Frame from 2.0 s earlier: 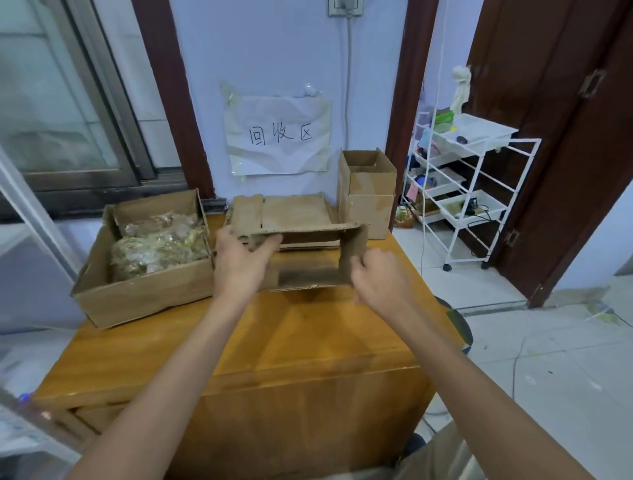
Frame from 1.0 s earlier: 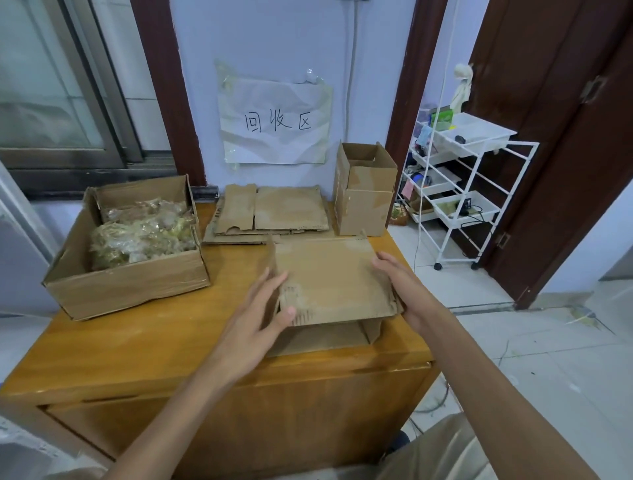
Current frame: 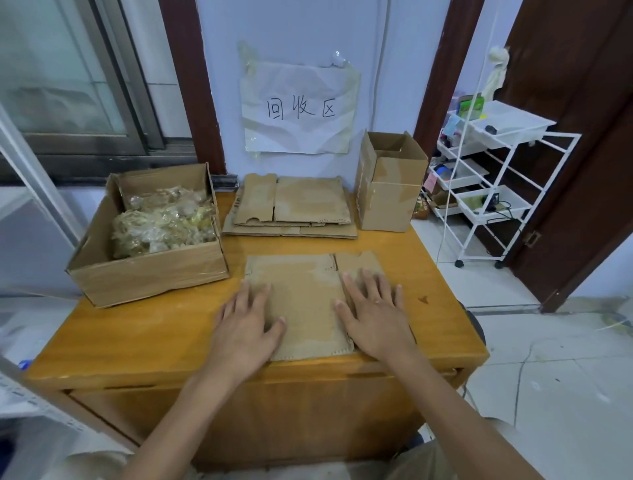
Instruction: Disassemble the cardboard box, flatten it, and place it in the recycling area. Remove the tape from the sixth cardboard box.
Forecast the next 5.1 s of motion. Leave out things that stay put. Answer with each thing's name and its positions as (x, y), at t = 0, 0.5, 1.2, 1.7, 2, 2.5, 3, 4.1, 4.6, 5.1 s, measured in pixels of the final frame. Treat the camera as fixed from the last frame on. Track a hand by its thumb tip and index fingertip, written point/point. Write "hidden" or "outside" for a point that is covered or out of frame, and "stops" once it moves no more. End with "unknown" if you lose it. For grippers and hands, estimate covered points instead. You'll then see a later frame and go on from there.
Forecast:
plain brown cardboard box: (309, 305) (318, 301) (306, 194) (287, 154) (288, 184) (288, 189) (290, 193) (295, 196) stops
cardboard box with orange and white labels: (391, 182) (391, 182) (391, 182) (391, 182) (391, 182) (391, 182) (391, 182) (394, 179) (404, 199) (361, 211)
left hand: (283, 311)/(270, 279) (274, 290)/(241, 275) (258, 202)/(228, 163) (284, 171)/(260, 155) (290, 200)/(271, 190) (291, 202)/(270, 197) (291, 205)/(280, 193) (374, 207)/(363, 182) (378, 247)/(364, 174) (317, 268)/(294, 155)
right hand: (340, 298)/(347, 270) (369, 281)/(388, 271) (359, 212)/(375, 189) (300, 167)/(329, 161) (304, 197)/(326, 188) (311, 199)/(325, 188) (309, 204)/(314, 191) (394, 168)/(397, 174) (447, 145)/(451, 131) (449, 175)/(453, 170)

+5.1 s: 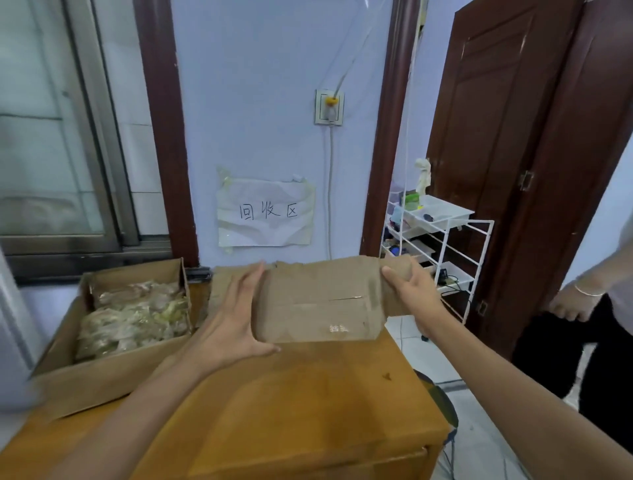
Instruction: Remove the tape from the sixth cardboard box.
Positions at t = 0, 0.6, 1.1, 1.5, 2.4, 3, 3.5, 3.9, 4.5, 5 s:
cardboard box with orange and white labels: (318, 300) (313, 313) (260, 300) (263, 319) (260, 365) (258, 372) (267, 377) (258, 374) (263, 350) (273, 383)
left hand: (282, 355)/(261, 260) (290, 349)/(260, 248) (307, 339)/(266, 251) (309, 369)/(268, 265) (258, 424)/(255, 313) (248, 427)/(249, 313) (245, 432)/(251, 314) (234, 428)/(237, 314) (217, 415)/(210, 306) outside/(261, 371)
right hand: (383, 268)/(386, 264) (361, 333)/(352, 344) (293, 338)/(306, 272) (315, 329)/(312, 287) (273, 413)/(304, 310) (307, 398)/(312, 340) (311, 400)/(329, 307) (302, 396)/(315, 300) (312, 369)/(313, 305) (322, 316)/(317, 325)

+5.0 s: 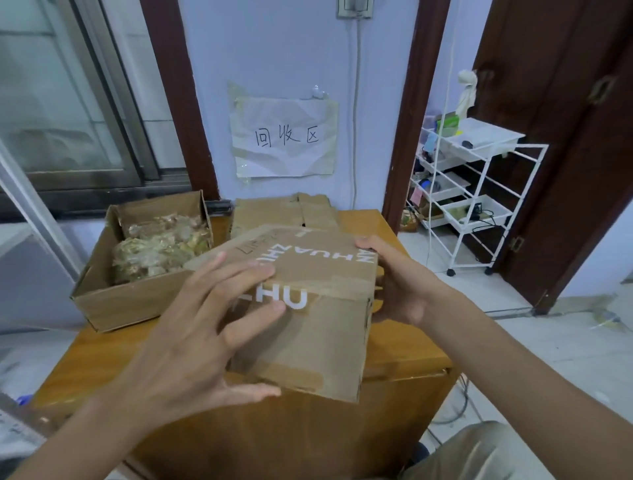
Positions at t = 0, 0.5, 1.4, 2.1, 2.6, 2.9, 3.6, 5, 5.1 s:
cardboard box with orange and white labels: (295, 302) (289, 296) (292, 296) (285, 299) (292, 300) (292, 298) (286, 288) (268, 285) (269, 286)
strip of clear packing tape: hidden hidden (312, 296) (302, 299) (309, 300) (308, 298) (352, 283) (322, 270) (320, 273)
left hand: (285, 400)/(281, 289) (288, 328)/(294, 210) (309, 359)/(285, 237) (301, 366)/(282, 218) (307, 366)/(291, 216) (306, 364)/(288, 215) (298, 351)/(270, 211) (281, 343)/(245, 236) (281, 343)/(244, 236)
right hand: (348, 239)/(342, 249) (310, 331)/(314, 258) (330, 312)/(285, 269) (316, 291)/(296, 283) (324, 290)/(315, 292) (315, 287)/(306, 285) (355, 253)/(351, 267) (296, 256)/(327, 284) (291, 267)/(323, 294)

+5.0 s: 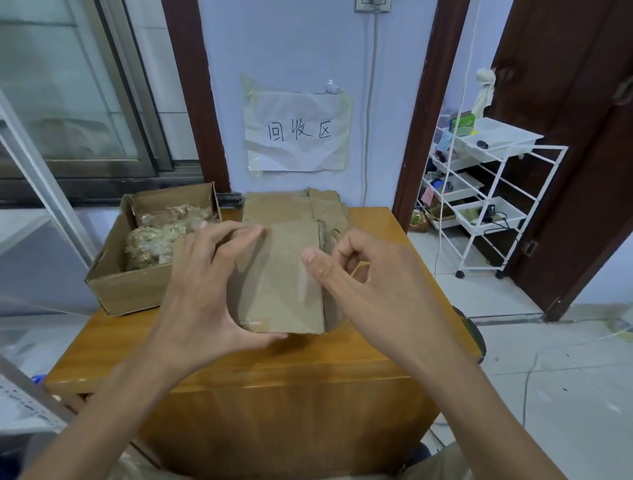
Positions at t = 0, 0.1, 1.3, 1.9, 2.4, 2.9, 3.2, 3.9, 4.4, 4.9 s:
cardboard box with orange and white labels: (277, 277) (278, 278) (262, 271) (302, 276) (324, 275) (319, 274) (295, 267) (286, 274) (295, 277) (297, 272)
strip of clear packing tape: (331, 262) (329, 266) (356, 280) (369, 287) (350, 317) (370, 317) (409, 304) (392, 323) (414, 302) (420, 291)
left hand: (288, 334)/(255, 228) (287, 335)/(254, 227) (322, 344)/(321, 226) (286, 334)/(293, 248) (315, 309)/(292, 268) (320, 295)/(324, 263) (286, 285)/(292, 254) (333, 306)/(322, 285) (326, 313)/(318, 295) (329, 306)/(331, 278)
right hand: (306, 247)/(335, 277) (300, 258)/(332, 287) (346, 259)/(353, 293) (413, 277)/(412, 305) (372, 312)/(388, 334) (392, 311)/(405, 328) (469, 294)/(476, 317) (426, 298)/(433, 314) (489, 281)/(489, 289) (501, 262)/(499, 276)

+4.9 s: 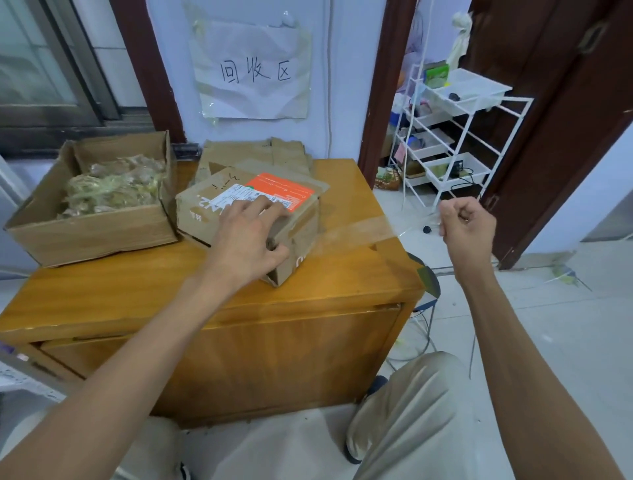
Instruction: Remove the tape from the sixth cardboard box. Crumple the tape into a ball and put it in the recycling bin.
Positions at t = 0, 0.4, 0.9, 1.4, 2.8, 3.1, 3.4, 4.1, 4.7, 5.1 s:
strip of clear packing tape: (371, 232) (381, 232) (397, 223) (416, 230) (257, 176) (225, 178) (216, 199) (224, 188) stops
left hand: (280, 246)/(283, 220) (280, 242)/(284, 216) (278, 236)/(283, 209) (324, 237)/(329, 222) (230, 186)/(236, 203) (219, 180)/(223, 196) (227, 201)/(228, 206) (219, 185)/(216, 175) (224, 191)/(215, 169) (215, 178)/(221, 168)
right hand: (445, 200)/(443, 214) (457, 210)/(453, 223) (505, 201)/(498, 213) (507, 189)/(499, 204) (284, 154)/(284, 168) (234, 181)/(226, 169) (212, 196)/(213, 174) (223, 178)/(225, 180) (225, 171)/(221, 170) (225, 181)/(229, 189)

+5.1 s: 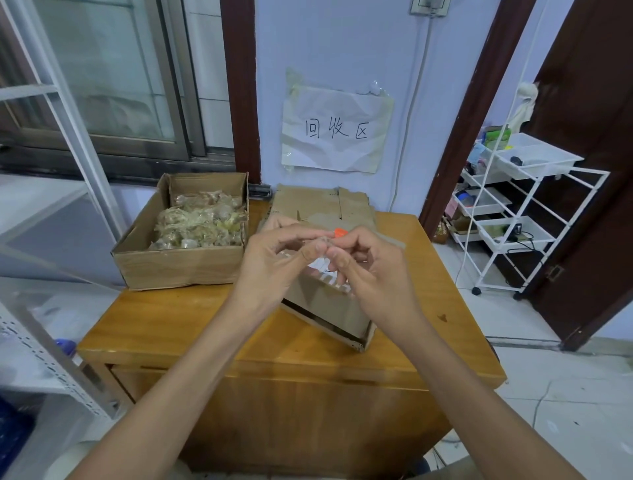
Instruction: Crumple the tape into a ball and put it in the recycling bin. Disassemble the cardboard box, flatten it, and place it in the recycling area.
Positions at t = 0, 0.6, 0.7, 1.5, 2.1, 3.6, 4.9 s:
cardboard box with orange and white labels: (331, 289) (331, 289) (331, 289) (331, 289) (331, 289) (349, 253) (349, 244)
strip of clear packing tape: (325, 251) (305, 235) (300, 242) (201, 211) (194, 219) hidden hidden
left hand: (321, 244)/(326, 233) (297, 241)/(302, 233) (295, 243)/(306, 234) (133, 212)/(138, 189) (144, 245)/(142, 216) (304, 225)/(299, 253) (310, 266)/(264, 282)
right hand: (330, 247)/(330, 254) (312, 231)/(304, 239) (306, 234)/(308, 243) (202, 206)/(199, 210) (201, 220)/(199, 218) (400, 277)/(394, 259) (374, 194)/(361, 181)

